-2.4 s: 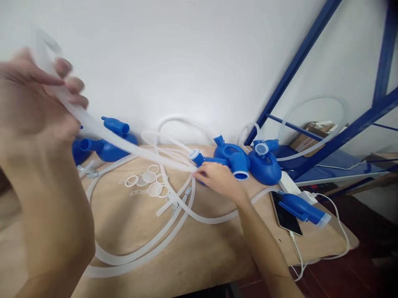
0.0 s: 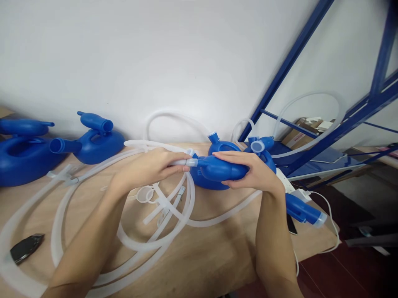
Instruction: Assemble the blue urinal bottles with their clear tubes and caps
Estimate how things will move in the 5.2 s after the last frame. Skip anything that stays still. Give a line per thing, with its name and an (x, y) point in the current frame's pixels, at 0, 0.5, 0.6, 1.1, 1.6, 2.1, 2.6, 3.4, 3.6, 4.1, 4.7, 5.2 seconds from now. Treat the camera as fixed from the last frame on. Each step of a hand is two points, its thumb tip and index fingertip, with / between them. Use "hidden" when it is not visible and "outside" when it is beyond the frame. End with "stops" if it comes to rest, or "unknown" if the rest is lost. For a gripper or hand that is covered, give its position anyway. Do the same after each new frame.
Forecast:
clear corrugated tube: (140, 247) (147, 249) (147, 249) (170, 238) (158, 242) (156, 229) (151, 229) (151, 228) (149, 229) stops
blue funnel attachment: (223, 169) (226, 170) (228, 168) (230, 160) (226, 154) (237, 139) (236, 144) (234, 147) (234, 148) (230, 147) (238, 148) (241, 148)
left hand: (193, 166)/(194, 163) (191, 167)/(193, 166) (192, 168)/(192, 169) (204, 156)/(194, 165) (192, 151)/(184, 162) (192, 140)/(183, 147) (196, 141)/(200, 156) (209, 149)/(190, 166) (207, 149)/(192, 167) (201, 148)/(188, 167) (203, 146)/(196, 168) (205, 145)/(199, 171)
right hand: (221, 180)/(211, 155) (219, 183)/(217, 157) (220, 181)/(218, 156) (221, 173)/(216, 150) (215, 168)/(234, 142) (224, 149)/(246, 129) (222, 156)/(247, 134) (225, 160)/(239, 147) (225, 161)/(240, 147) (223, 158)/(237, 150) (227, 160)/(249, 144) (232, 158)/(248, 145)

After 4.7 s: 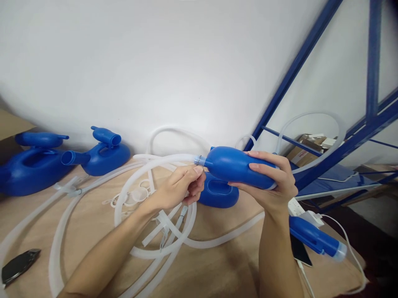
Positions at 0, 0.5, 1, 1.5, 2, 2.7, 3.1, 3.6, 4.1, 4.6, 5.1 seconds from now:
clear corrugated tube: (147, 254) (150, 253) (152, 268) (153, 240) (155, 236) (158, 223) (152, 224) (173, 157) stops
blue funnel attachment: (239, 167) (242, 167) (232, 169) (229, 169) (230, 178) (219, 175) (219, 179) (206, 185) (203, 184) (206, 185) (209, 186)
clear cap with tether loop: hidden hidden hidden hidden hidden hidden hidden (125, 199) (118, 184) (186, 180) (203, 194)
left hand: (205, 164)/(198, 185) (207, 164)/(201, 189) (204, 170)/(199, 155) (210, 152)/(208, 154) (217, 162)/(217, 164) (212, 159)/(216, 159) (213, 153)/(216, 148) (135, 208)/(138, 194) (120, 176)/(116, 182) (190, 178)/(187, 178) (210, 201)/(212, 175)
right hand: (228, 179)/(248, 165) (234, 176)/(248, 166) (231, 175)/(235, 159) (234, 194)/(225, 163) (229, 184)/(222, 178) (224, 193)/(219, 181) (225, 191)/(216, 171) (208, 202)/(199, 173) (196, 197)/(204, 176) (201, 200)/(205, 179) (199, 197)/(196, 175)

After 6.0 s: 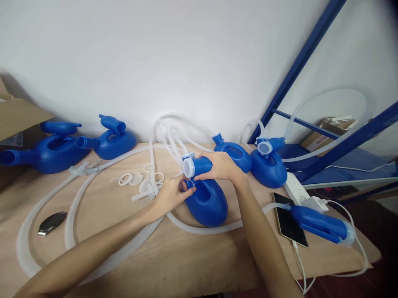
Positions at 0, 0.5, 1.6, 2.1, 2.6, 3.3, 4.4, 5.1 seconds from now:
left hand: (194, 189)/(190, 188) (193, 182)/(189, 186) (192, 181)/(192, 181) (193, 182)/(192, 177) (196, 181)/(193, 176) (194, 178)/(192, 177) (192, 180)/(190, 180) (185, 178)/(184, 158)

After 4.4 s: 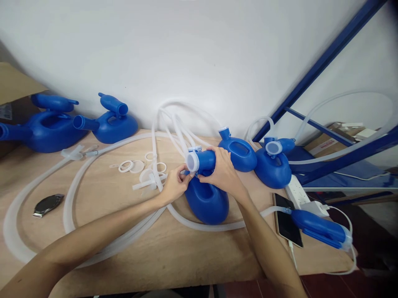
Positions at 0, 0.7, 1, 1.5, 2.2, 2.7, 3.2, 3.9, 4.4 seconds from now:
blue funnel attachment: (205, 161) (205, 163) (204, 163) (217, 165) (243, 158) (243, 153) (239, 149) stops
blue urinal bottle: (208, 200) (208, 200) (208, 200) (213, 204) (235, 188) (237, 185) (233, 176) stops
clear cap with tether loop: (193, 161) (193, 164) (190, 166) (202, 170) (230, 164) (231, 156) (231, 152) stops
left hand: (198, 174)/(195, 174) (191, 172)/(191, 151) (200, 175)/(195, 158) (212, 183)/(204, 163) (230, 176)/(229, 145) (236, 165)/(236, 145) (152, 160)/(147, 164) (122, 172)/(130, 162) (113, 174)/(127, 163)
right hand: (200, 174)/(205, 150) (198, 179)/(204, 151) (201, 181)/(206, 150) (216, 188)/(221, 164) (243, 175)/(245, 159) (244, 173)/(258, 155) (225, 170)/(227, 161) (164, 177)/(162, 179) (170, 177)/(170, 168)

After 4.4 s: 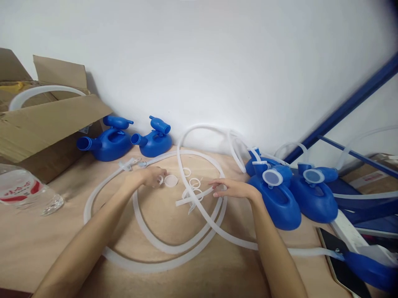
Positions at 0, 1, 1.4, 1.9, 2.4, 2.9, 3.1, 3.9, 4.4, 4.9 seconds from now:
blue urinal bottle: (155, 144) (158, 143) (177, 148) (225, 180) (224, 179) (225, 179) (227, 179) (237, 181) stops
blue funnel attachment: (160, 126) (161, 124) (191, 126) (235, 166) (230, 163) (232, 164) (232, 165) (233, 166) (231, 165) (233, 172)
small white ring: (159, 180) (145, 136) (163, 128) (224, 157) (214, 156) stops
white ring: hidden hidden hidden hidden hidden hidden hidden (185, 172) (183, 163) (194, 158)
left hand: (157, 186)/(165, 176) (150, 138)/(141, 133) (164, 133)/(159, 122) (206, 163)/(205, 155) (204, 162)/(203, 155) (204, 162)/(206, 152) (204, 163)/(206, 155) (189, 177)/(191, 172) (187, 166)/(193, 156) (194, 168)/(197, 159)
right hand: (213, 196)/(207, 186) (221, 205)/(209, 182) (231, 186)/(226, 161) (229, 178)/(228, 157) (223, 170)/(224, 160) (222, 172)/(226, 160) (222, 173)/(228, 159) (225, 175)/(239, 154) (226, 173)/(237, 154) (222, 181)/(230, 157)

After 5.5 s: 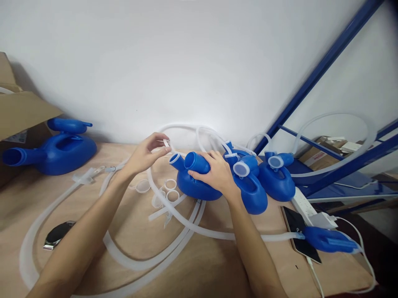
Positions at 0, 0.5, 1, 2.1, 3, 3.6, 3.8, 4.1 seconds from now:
blue urinal bottle: (198, 184) (198, 184) (198, 184) (205, 186) (214, 183) (205, 188) stops
blue funnel attachment: (198, 163) (201, 166) (203, 174) (201, 162) (201, 158) (202, 164) (199, 163) (200, 159)
white ring: (167, 144) (190, 163) (193, 172) (197, 173) (197, 168) (200, 177) (195, 172) (193, 171)
clear cap with tether loop: (142, 186) (142, 186) (142, 186) (142, 186) (147, 180) (139, 154) (168, 164) (192, 173)
left hand: (171, 149)/(170, 142) (190, 172)/(194, 152) (192, 180)/(199, 162) (194, 177)/(205, 173) (145, 192)/(147, 183) (143, 162)/(141, 154) (172, 163)/(166, 167) (184, 172)/(199, 167)
right hand: (189, 171)/(194, 153) (191, 174)/(197, 157) (194, 182)/(199, 169) (206, 179)/(204, 171) (211, 169)/(213, 169) (201, 181)/(204, 146) (197, 175)/(200, 148) (197, 170)/(199, 148)

